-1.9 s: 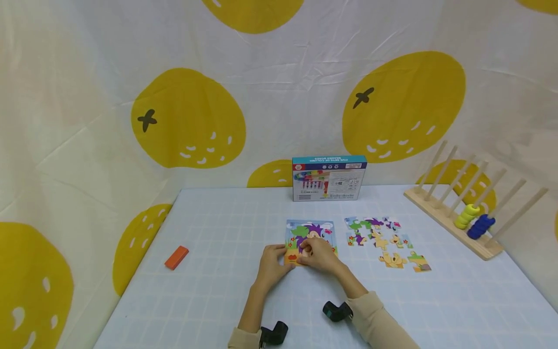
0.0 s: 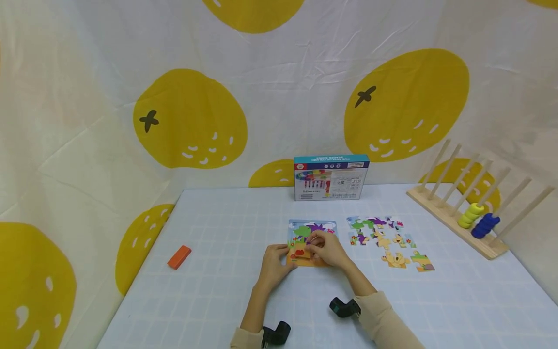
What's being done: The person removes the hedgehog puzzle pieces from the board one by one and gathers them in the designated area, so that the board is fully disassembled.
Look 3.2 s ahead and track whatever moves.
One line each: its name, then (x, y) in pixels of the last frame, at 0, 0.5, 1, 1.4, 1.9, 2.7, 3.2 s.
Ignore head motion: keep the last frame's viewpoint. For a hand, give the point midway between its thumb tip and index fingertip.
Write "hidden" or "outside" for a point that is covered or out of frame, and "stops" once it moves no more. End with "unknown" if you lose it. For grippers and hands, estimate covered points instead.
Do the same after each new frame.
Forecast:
orange and green corner puzzle piece with red apples: (302, 251) (354, 244) (370, 251) (368, 255) stops
right hand: (306, 248) (357, 240) (374, 249) (369, 256) stops

